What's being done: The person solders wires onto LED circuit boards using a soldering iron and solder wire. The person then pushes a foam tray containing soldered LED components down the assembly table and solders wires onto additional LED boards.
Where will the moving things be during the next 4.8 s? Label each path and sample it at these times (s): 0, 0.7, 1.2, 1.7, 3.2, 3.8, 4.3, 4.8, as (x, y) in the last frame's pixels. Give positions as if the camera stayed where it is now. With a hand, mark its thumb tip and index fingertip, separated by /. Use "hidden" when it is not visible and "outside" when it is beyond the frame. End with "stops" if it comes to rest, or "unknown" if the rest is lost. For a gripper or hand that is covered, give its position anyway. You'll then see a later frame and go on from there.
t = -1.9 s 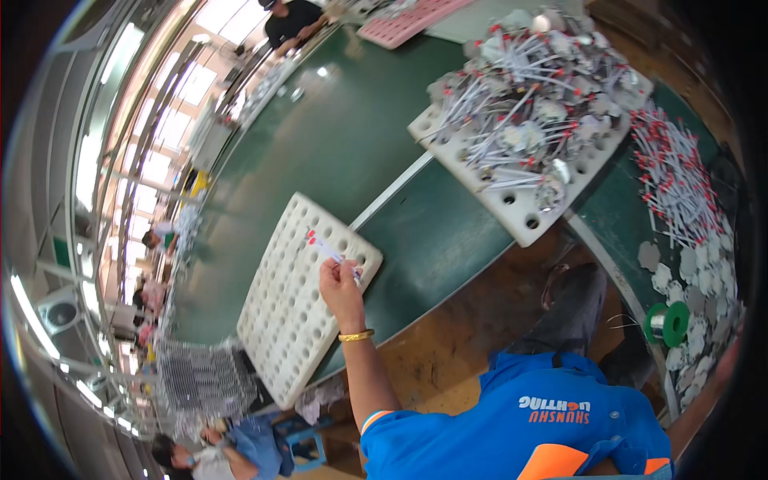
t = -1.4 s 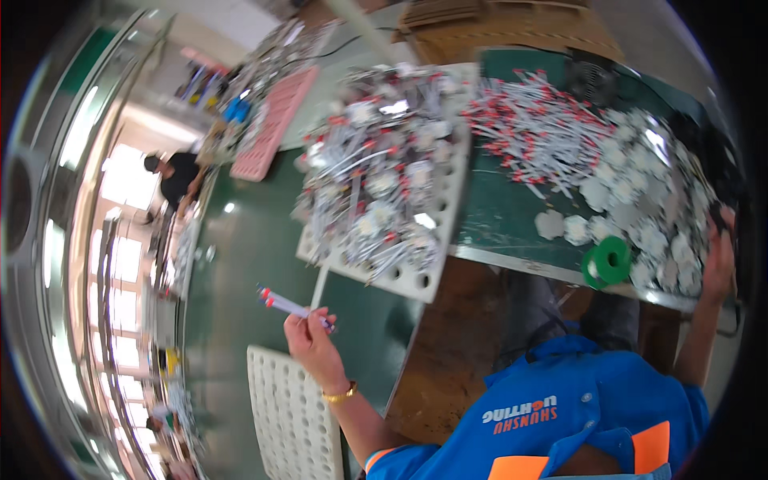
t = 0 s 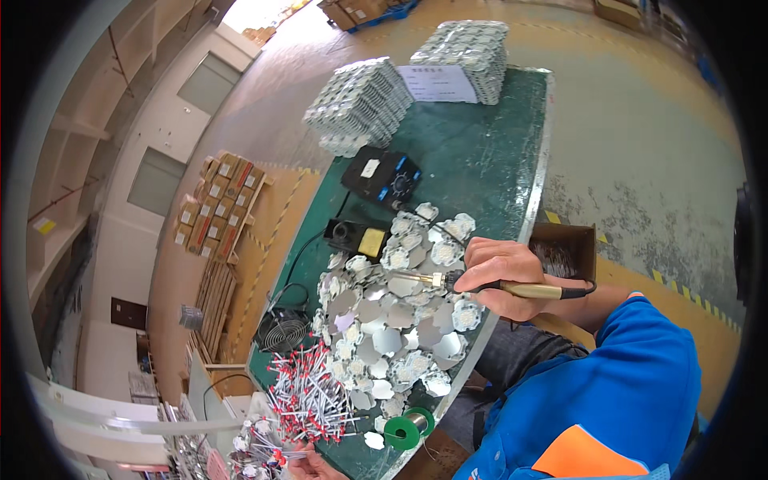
small bunch of red-tipped white wires: (292, 455) (468, 206) (447, 122) stops
soldering iron: (480, 284) (615, 243) (598, 225) (568, 218) (439, 354) (425, 367) (410, 363) (365, 377)
green solder wire spool: (408, 430) (408, 430) (408, 430) (408, 430) (417, 416) (406, 423) stops
white LED circuit board: (374, 440) (374, 440) (374, 440) (374, 440) (374, 440) (375, 437) (364, 442) (373, 404)
left hand: (308, 450)/(306, 453) (482, 203)/(482, 206) (477, 203)/(461, 181) (365, 393)/(327, 373) (440, 414)/(408, 411) (383, 442)/(362, 438) (360, 446)/(357, 444) (371, 408)/(374, 404)
right hand: (481, 294)/(462, 281) (612, 264)/(613, 254) (594, 246)/(599, 236) (565, 244)/(568, 240) (453, 367)/(432, 373) (436, 385)/(420, 387) (416, 381)/(405, 385) (383, 401)/(365, 396)

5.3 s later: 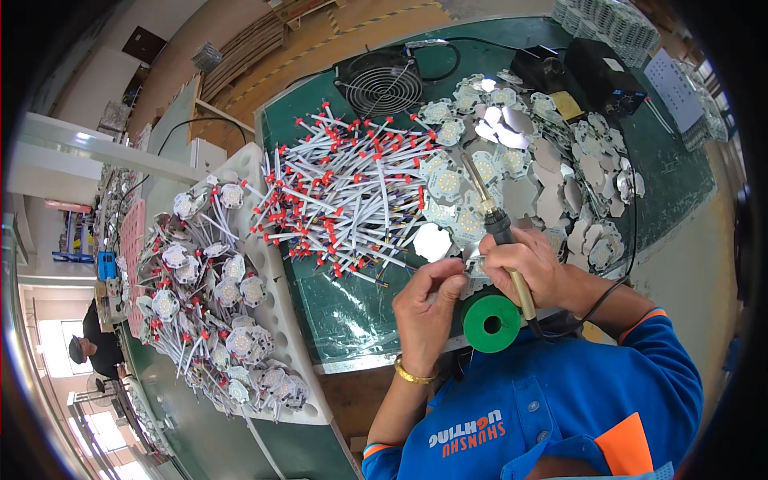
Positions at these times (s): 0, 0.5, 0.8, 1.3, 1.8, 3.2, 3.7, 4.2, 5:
soldering iron: (500, 230) (504, 250) (525, 236) (569, 214) (583, 192) (527, 211) (516, 209) (516, 201) (538, 201)
white LED circuit board: (475, 263) hidden hidden hidden hidden (493, 240) (484, 253) (483, 242) (513, 240)
pile of LED circuit boards: (528, 168) (532, 179) (539, 170) (538, 172) (546, 165) (537, 165) stops
left hand: (466, 280)/(451, 258) (476, 274)/(476, 195) (503, 271)/(505, 193) (531, 267)/(547, 191) (544, 252)/(559, 175) (483, 254)/(476, 247) (481, 266)/(479, 259) (476, 263)/(470, 253) (377, 286)/(375, 283)
right hand: (487, 267)/(489, 256) (505, 279)/(497, 266) (527, 266)/(524, 252) (565, 238)/(565, 225) (574, 220)/(578, 202) (505, 258)/(520, 237) (497, 253)/(506, 233) (496, 248)/(503, 227) (516, 243)/(521, 225)

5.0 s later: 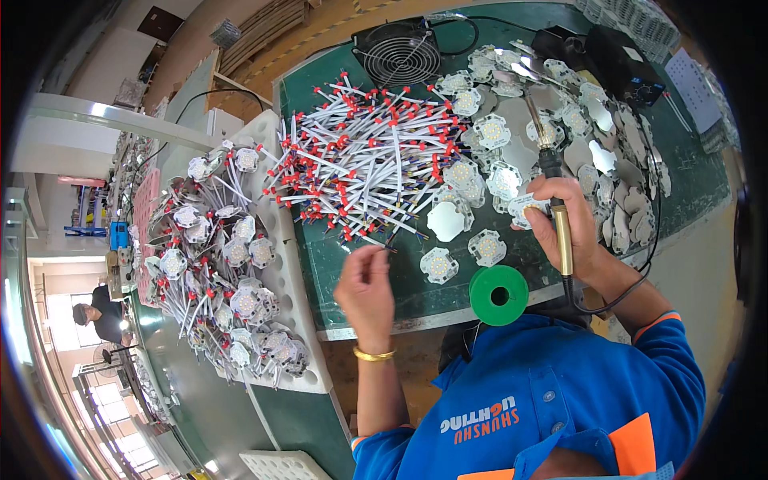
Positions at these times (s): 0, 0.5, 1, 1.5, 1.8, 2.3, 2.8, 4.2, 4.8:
soldering iron: (552, 172) (537, 178) (535, 185) (532, 195) (520, 182) (505, 176) (505, 172) (502, 163) (479, 181)
white LED circuit board: (526, 210) (512, 210) (511, 215) (503, 218) (497, 220) (484, 216) (480, 212) (482, 203) (467, 217)
left hand: (385, 251)/(383, 247) (473, 246)/(470, 218) (405, 154)/(393, 138) (408, 165)/(407, 144) (462, 243)/(462, 227) (465, 249)/(470, 240) (469, 241)/(475, 234) (468, 241)/(474, 234) (476, 244)/(475, 233)
right hand: (528, 213)/(534, 194) (517, 215)/(523, 199) (516, 221)/(522, 205) (511, 228)/(519, 214) (499, 224)/(511, 206) (486, 225)/(497, 204) (483, 221)/(497, 198) (485, 210)/(496, 179) (477, 232)/(478, 199)

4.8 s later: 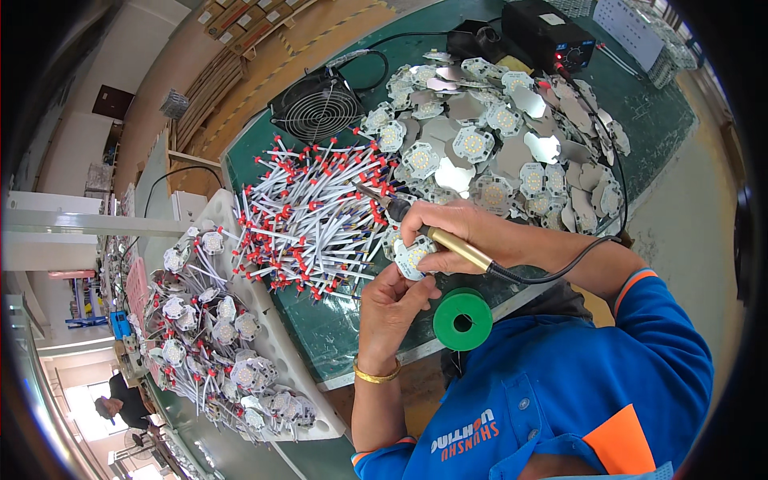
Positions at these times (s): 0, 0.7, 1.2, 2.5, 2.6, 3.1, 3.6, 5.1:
soldering iron: (414, 220) (414, 230) (419, 225) (514, 244) (526, 263) (547, 284) (552, 295) (544, 302)
white LED circuit board: (414, 256) (416, 265) (418, 262) (398, 253) (400, 253) (431, 283) (439, 289) (439, 289)
red-tipped white wire: (408, 282) (410, 290) (411, 287) hidden hidden (439, 302) (444, 309) (443, 310)
left hand: (430, 277)/(429, 265) (430, 284)/(429, 271) (433, 282)/(431, 268) (412, 272)/(415, 263) (414, 273)/(417, 262) (443, 302)/(445, 289) (452, 309)/(452, 294) (451, 310)/(452, 295)
right hand: (426, 267)/(415, 239) (429, 278)/(418, 251) (431, 275)/(422, 249) (559, 278)/(505, 249) (576, 295)/(516, 268) (571, 301)/(550, 283) (570, 305)/(555, 298) (546, 298)/(537, 318)

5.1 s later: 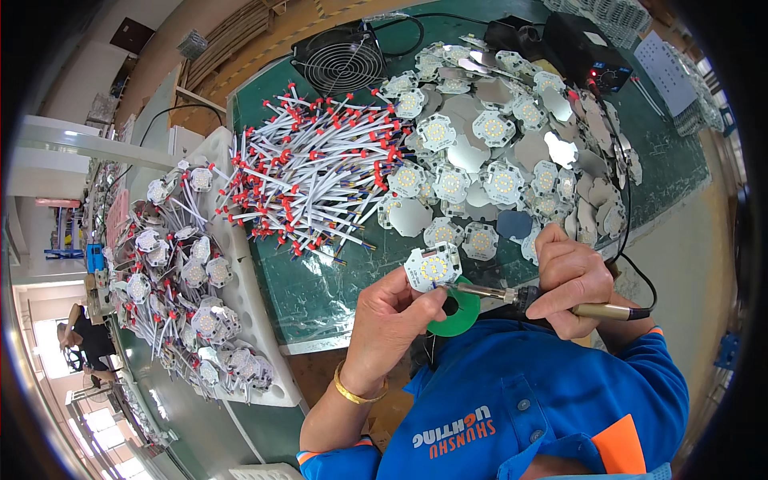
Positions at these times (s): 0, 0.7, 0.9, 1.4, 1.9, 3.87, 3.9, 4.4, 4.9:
soldering iron: (540, 301) (554, 305) (556, 286) (544, 251) (445, 193) (536, 260) (535, 262) (522, 267) (518, 267)
white LED circuit board: (432, 266) (424, 263) (420, 261) (417, 257) (433, 230) (430, 255) (431, 255) (438, 257) (437, 258)
red-tipped white wire: (432, 289) hidden hidden hidden hidden (406, 264) (407, 265) (415, 262) (412, 261)
left hand: (440, 291)/(444, 275) (430, 288)/(436, 273) (427, 285)/(433, 271) (425, 280)/(430, 270) (428, 259)/(416, 228) (408, 267)/(416, 262) (410, 268)/(417, 263) stops
right hand: (541, 299)/(532, 316) (553, 304)/(549, 315) (562, 293)/(556, 293) (565, 302)/(536, 266) (442, 247)/(440, 216) (562, 283)/(540, 262) (560, 282)/(537, 267) (539, 281)/(515, 280) (532, 280)/(509, 284)

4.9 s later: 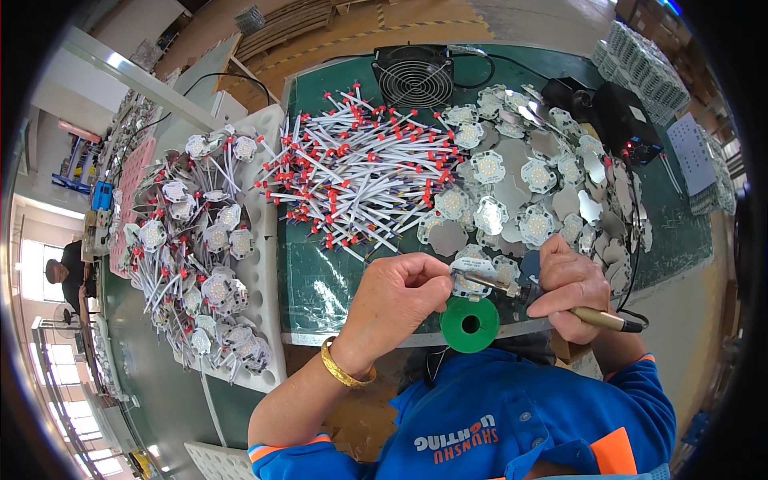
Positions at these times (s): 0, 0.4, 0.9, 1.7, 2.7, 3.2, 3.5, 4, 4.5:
soldering iron: (542, 298) (538, 312) (546, 273) (518, 240) (551, 327) (557, 339) (556, 340) (551, 339) (560, 327)
white LED circuit board: (473, 277) (472, 278) (476, 281) (474, 270) (485, 301) (490, 302) (492, 304) (494, 303) (485, 300)
red-tipped white wire: (450, 275) (451, 274) (454, 280) (446, 272) (451, 312) (444, 319) (445, 320) (446, 321) (462, 304)
left hand: (448, 281)/(452, 282) (450, 281)/(455, 282) (454, 281)/(458, 283) (444, 282)/(452, 278) (464, 308)/(465, 307) (466, 313)/(468, 309) (468, 315)/(469, 310) (470, 315)/(470, 312) (465, 306)/(468, 306)
right hand: (549, 312)/(534, 310) (544, 320)/(528, 324) (551, 301)/(540, 282) (497, 288)/(507, 254) (552, 362)/(547, 335) (558, 346)/(549, 351) (555, 348)/(544, 354) (553, 345)/(542, 355) (560, 338)/(551, 344)

